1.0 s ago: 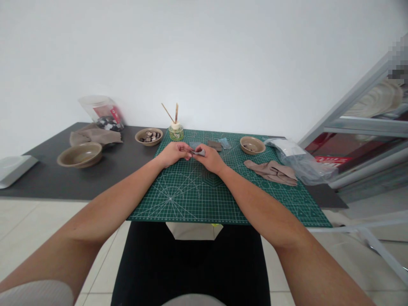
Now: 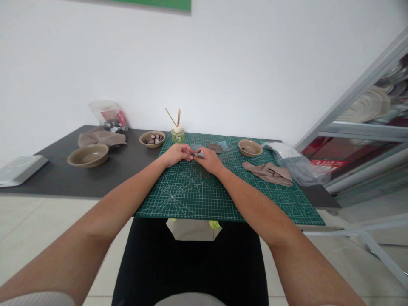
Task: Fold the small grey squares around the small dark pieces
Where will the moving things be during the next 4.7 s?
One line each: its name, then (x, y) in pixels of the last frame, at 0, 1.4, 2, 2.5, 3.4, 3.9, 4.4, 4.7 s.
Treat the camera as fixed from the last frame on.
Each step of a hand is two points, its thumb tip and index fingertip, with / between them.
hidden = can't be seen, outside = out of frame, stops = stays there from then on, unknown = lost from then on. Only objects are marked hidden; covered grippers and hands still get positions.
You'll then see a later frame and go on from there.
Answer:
small grey square sheet: (200, 154) (201, 154) (201, 154) (203, 149) (191, 150) stops
left hand: (194, 161)/(193, 154) (194, 159)/(191, 154) (194, 160)/(190, 154) (193, 158)/(192, 152) (191, 154)/(188, 152) stops
right hand: (194, 158)/(194, 155) (195, 157)/(195, 156) (194, 158)/(195, 156) (200, 150)/(200, 148) (197, 155)/(192, 147) stops

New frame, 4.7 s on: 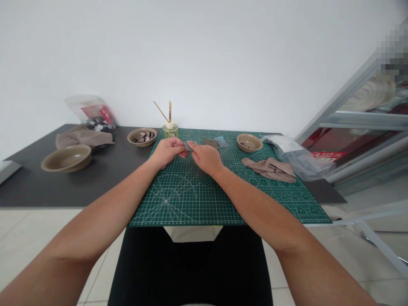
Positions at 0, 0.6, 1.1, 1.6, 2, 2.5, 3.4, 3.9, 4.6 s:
small grey square sheet: (189, 145) (186, 147) (186, 147) (186, 146) (187, 146) (187, 146) (189, 148) (192, 145) (196, 149)

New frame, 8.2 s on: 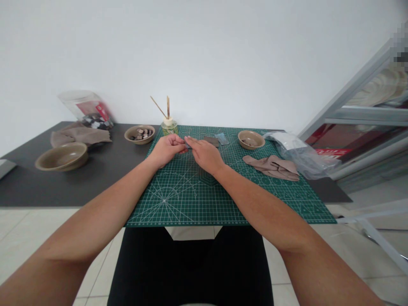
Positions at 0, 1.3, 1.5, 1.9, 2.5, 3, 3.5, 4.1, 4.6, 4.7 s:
small grey square sheet: (187, 143) (187, 144) (185, 144) (186, 144) (187, 144) (187, 144) (187, 144) (193, 141) (187, 161) (188, 160)
right hand: (194, 149)/(183, 138) (193, 149)/(182, 137) (192, 150)/(181, 138) (192, 150)/(181, 138) (192, 149)/(183, 136) (193, 149)/(183, 137) (193, 150)/(183, 138) (196, 146)/(190, 138) (188, 162)/(186, 159) (189, 159)/(187, 154)

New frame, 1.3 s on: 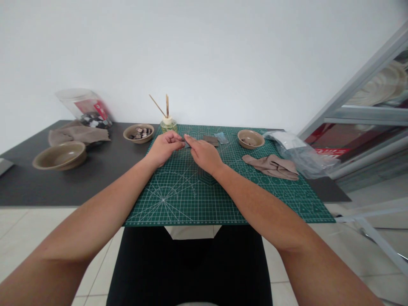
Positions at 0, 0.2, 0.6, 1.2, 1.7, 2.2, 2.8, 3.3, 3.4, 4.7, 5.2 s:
small grey square sheet: (187, 143) (185, 144) (185, 143) (187, 143) (186, 143) (186, 143) (193, 141) (187, 161) stops
small dark piece: hidden hidden hidden hidden hidden hidden (180, 138) (183, 141) (185, 144) (191, 149) (192, 151)
left hand: (185, 145)/(180, 142) (185, 149)/(182, 144) (186, 148)/(182, 144) (186, 147)/(183, 143) (185, 147)/(182, 145) (186, 146)/(183, 145) (183, 141)/(177, 139) (185, 147)/(185, 138) (187, 149)/(186, 141) (191, 155)/(193, 149) (192, 158)/(195, 151)
right hand: (193, 149)/(181, 136) (191, 150)/(181, 137) (192, 149)/(180, 137) (192, 148)/(182, 135) (192, 149)/(182, 136) (192, 149)/(182, 137) (196, 145)/(189, 137) (188, 161)/(186, 158) (189, 158)/(187, 153) (190, 156)/(191, 156) (189, 160)/(192, 160)

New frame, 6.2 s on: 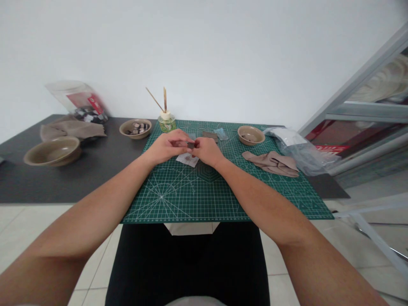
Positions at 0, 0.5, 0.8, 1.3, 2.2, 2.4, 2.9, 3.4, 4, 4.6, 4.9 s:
left hand: (191, 152)/(193, 144) (187, 142)/(187, 137) (188, 144)/(188, 138) (189, 149)/(189, 141) (177, 147)/(186, 142) (178, 149)/(187, 142) (183, 159)/(185, 154) (188, 159)/(185, 153) (187, 158)/(189, 152) stops
right hand: (187, 149)/(191, 152) (192, 146)/(193, 145) (195, 141)/(191, 144) (187, 144)/(188, 144) (187, 152)/(187, 150) (187, 152)/(187, 150) (187, 152)/(187, 151) (189, 155)/(186, 150) (192, 157)/(189, 154) (192, 156)/(190, 153) (188, 156)/(188, 154)

